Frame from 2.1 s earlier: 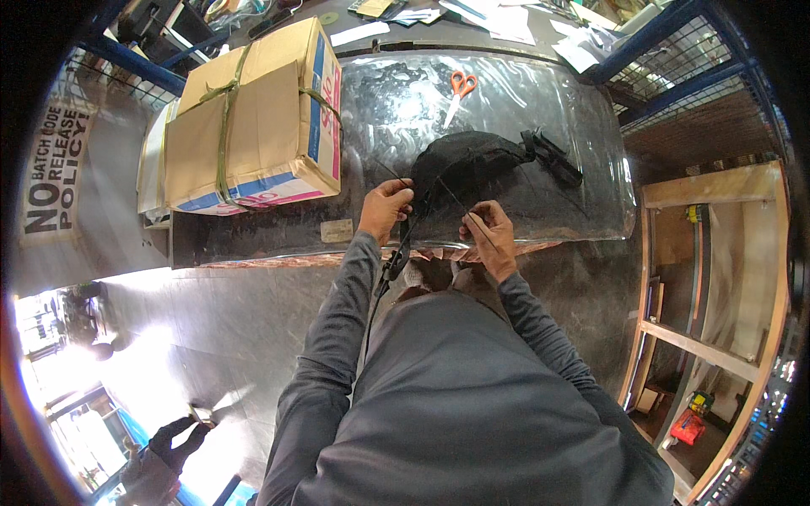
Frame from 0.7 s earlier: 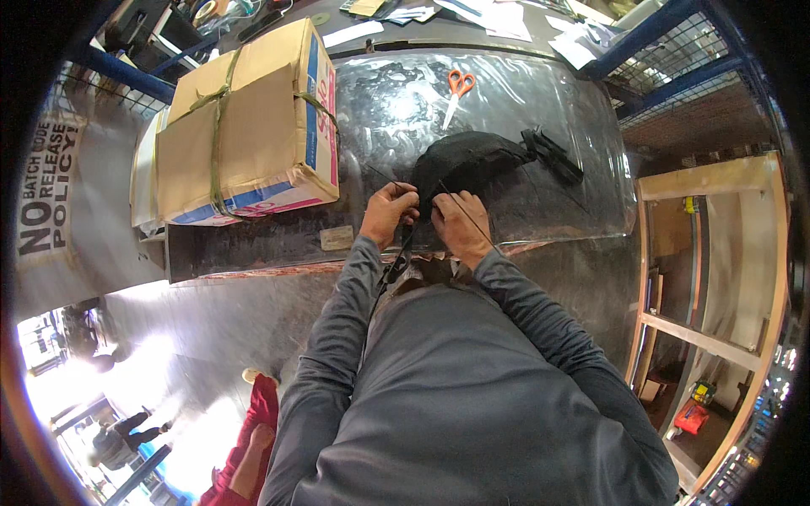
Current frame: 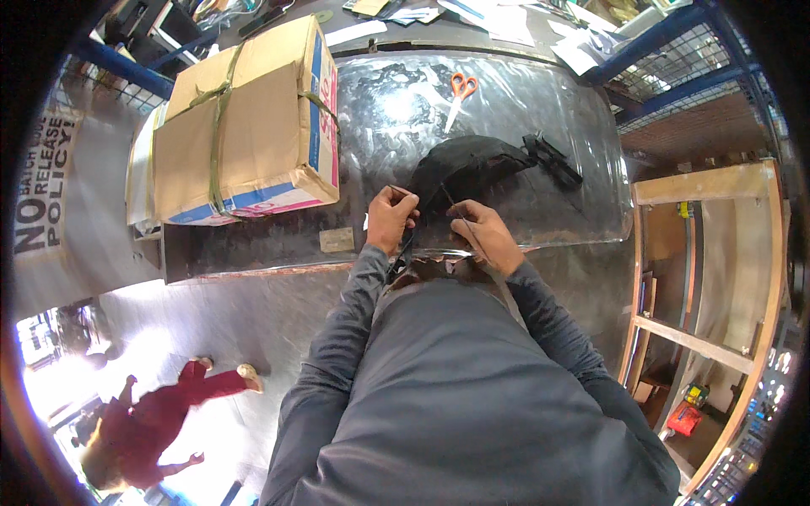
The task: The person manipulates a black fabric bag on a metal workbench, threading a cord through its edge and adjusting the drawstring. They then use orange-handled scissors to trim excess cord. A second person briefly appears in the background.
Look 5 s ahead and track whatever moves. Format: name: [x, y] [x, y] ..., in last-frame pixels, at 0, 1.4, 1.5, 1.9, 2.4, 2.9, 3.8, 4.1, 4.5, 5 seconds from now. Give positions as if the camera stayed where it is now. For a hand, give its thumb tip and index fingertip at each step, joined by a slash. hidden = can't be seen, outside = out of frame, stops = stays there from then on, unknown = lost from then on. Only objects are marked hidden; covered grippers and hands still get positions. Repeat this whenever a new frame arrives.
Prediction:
black zip tie: [400, 192] [430, 219] [431, 219] [428, 214] [434, 220] [437, 220] [433, 216] [434, 221] [440, 223] [445, 224]
left hand: [416, 194]/[412, 196] [418, 214]/[415, 209] [421, 214]/[416, 208] [423, 213]/[414, 205] [437, 225]/[433, 219] [435, 219]/[432, 216] [438, 222]/[434, 221] [440, 225]/[436, 223] [446, 228]/[443, 227] [450, 230]/[440, 220]

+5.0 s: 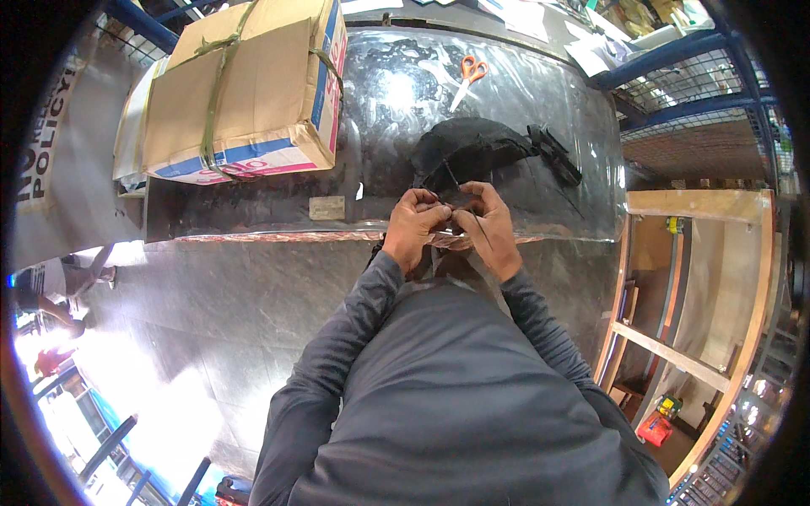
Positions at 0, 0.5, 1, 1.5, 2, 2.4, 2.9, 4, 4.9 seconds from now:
black zip tie: [442, 202] [443, 201] [436, 203] [439, 208] [442, 211] [448, 227] [455, 230] [465, 233] [503, 225]
left hand: [446, 209]/[436, 199] [439, 206]/[432, 196] [440, 210]/[443, 205] [433, 202]/[439, 200] [432, 206]/[442, 204] [425, 198]/[433, 197] [428, 199]/[440, 199] [415, 180]/[425, 181] [487, 174]/[471, 163]
right hand: [458, 214]/[463, 192] [453, 211]/[458, 197] [453, 214]/[454, 200] [453, 223]/[451, 226] [451, 222]/[448, 228] [462, 249]/[468, 256] [468, 248]/[474, 254] [490, 273]/[492, 272] [481, 183]/[474, 186]

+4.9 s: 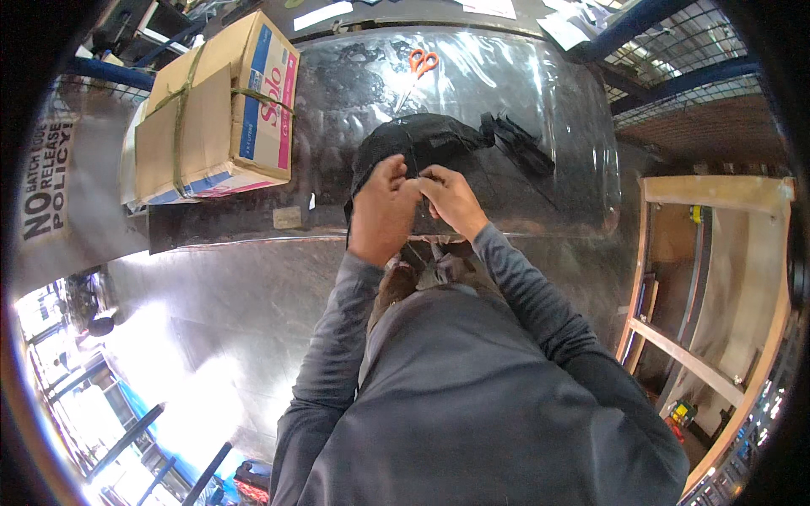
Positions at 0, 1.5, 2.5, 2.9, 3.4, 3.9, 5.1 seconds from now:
black padded mesh bag with straps: [411, 139] [411, 139] [411, 139] [411, 139] [405, 140] [395, 135] [439, 146]
black zip tie: [534, 190] [534, 190] [534, 190] [534, 190] [534, 190] [514, 183] [489, 190]
left hand: [408, 177]/[400, 165] [406, 155]/[411, 158] [498, 185]/[501, 172] [503, 206]/[498, 203] [458, 154]/[461, 141] [452, 145]/[448, 139] [438, 152]/[439, 139]
right hand: [422, 183]/[419, 186] [473, 185]/[469, 188] [515, 192]/[510, 188] [537, 215]/[526, 212] [532, 217]/[520, 210] [520, 210]/[507, 213] [507, 195]/[499, 198]

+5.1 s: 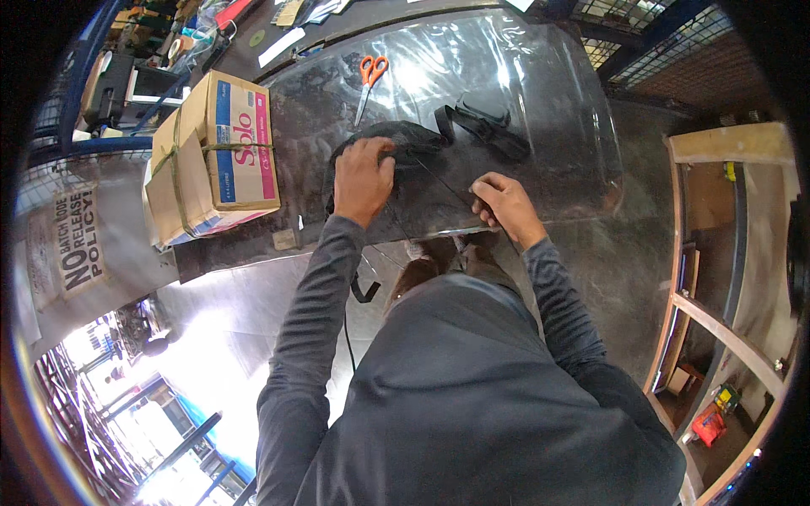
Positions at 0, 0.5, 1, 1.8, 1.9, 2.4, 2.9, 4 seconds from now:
black padded mesh bag with straps: [395, 152] [359, 154] [384, 175] [386, 178] [386, 178] [391, 171] stops
black zip tie: [449, 187] [445, 179] [436, 172] [436, 167] [434, 166] [432, 161] [429, 153] [432, 135]
left hand: [391, 159]/[391, 145] [416, 148]/[416, 141] [412, 148]/[411, 138] [409, 141]/[406, 135] [409, 141]/[407, 136] [416, 137]/[415, 134] [411, 139]/[413, 136] [418, 125]/[415, 117]
right hand: [477, 187]/[471, 191] [450, 190]/[444, 193] [437, 178]/[433, 186] [436, 180]/[430, 181] [435, 177]/[429, 178] [428, 164]/[424, 167] [423, 160]/[420, 158] [436, 145]/[430, 150]

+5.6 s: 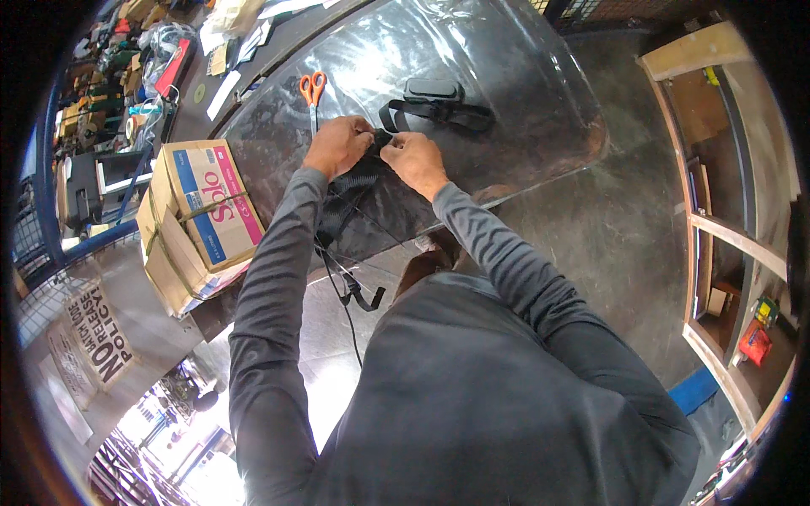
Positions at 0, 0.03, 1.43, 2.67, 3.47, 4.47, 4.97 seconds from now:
black padded mesh bag with straps: [354, 183] [355, 183] [353, 181] [352, 184] [351, 198] [339, 199] [340, 198]

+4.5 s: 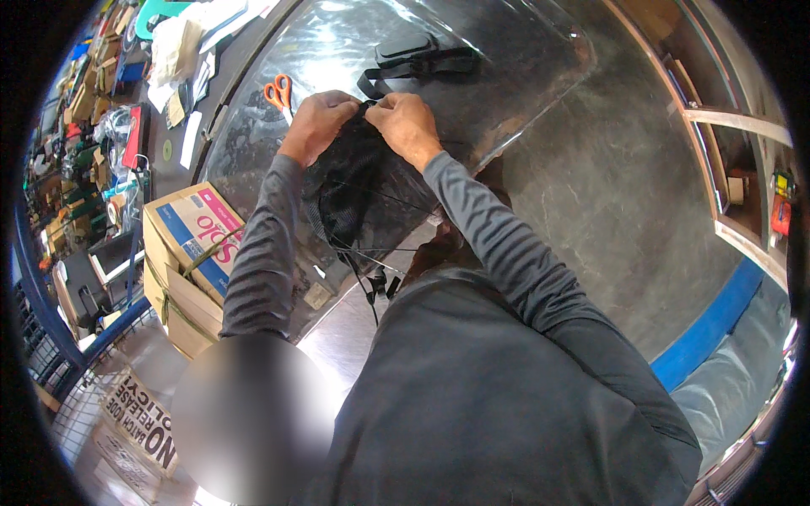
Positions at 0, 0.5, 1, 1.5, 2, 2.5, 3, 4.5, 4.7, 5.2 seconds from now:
black padded mesh bag with straps: [347, 175] [347, 172] [344, 174] [331, 184] stops
black zip tie: [363, 109] [365, 110] [364, 108] [402, 127] [384, 101] [382, 111] [387, 108] [393, 125] stops
left hand: [354, 106]/[353, 108] [356, 114]/[358, 105] [356, 109]/[354, 109] [342, 92]/[346, 92] [348, 92]/[352, 87] [367, 110]/[374, 107] [374, 115]/[381, 113] [383, 129]/[387, 131] stops
right hand: [370, 112]/[380, 114] [369, 116]/[376, 116] [368, 110]/[373, 113] [429, 142]/[431, 129] [423, 106]/[412, 106] [404, 99]/[395, 101] [403, 102]/[398, 105] [402, 124]/[398, 130] stops

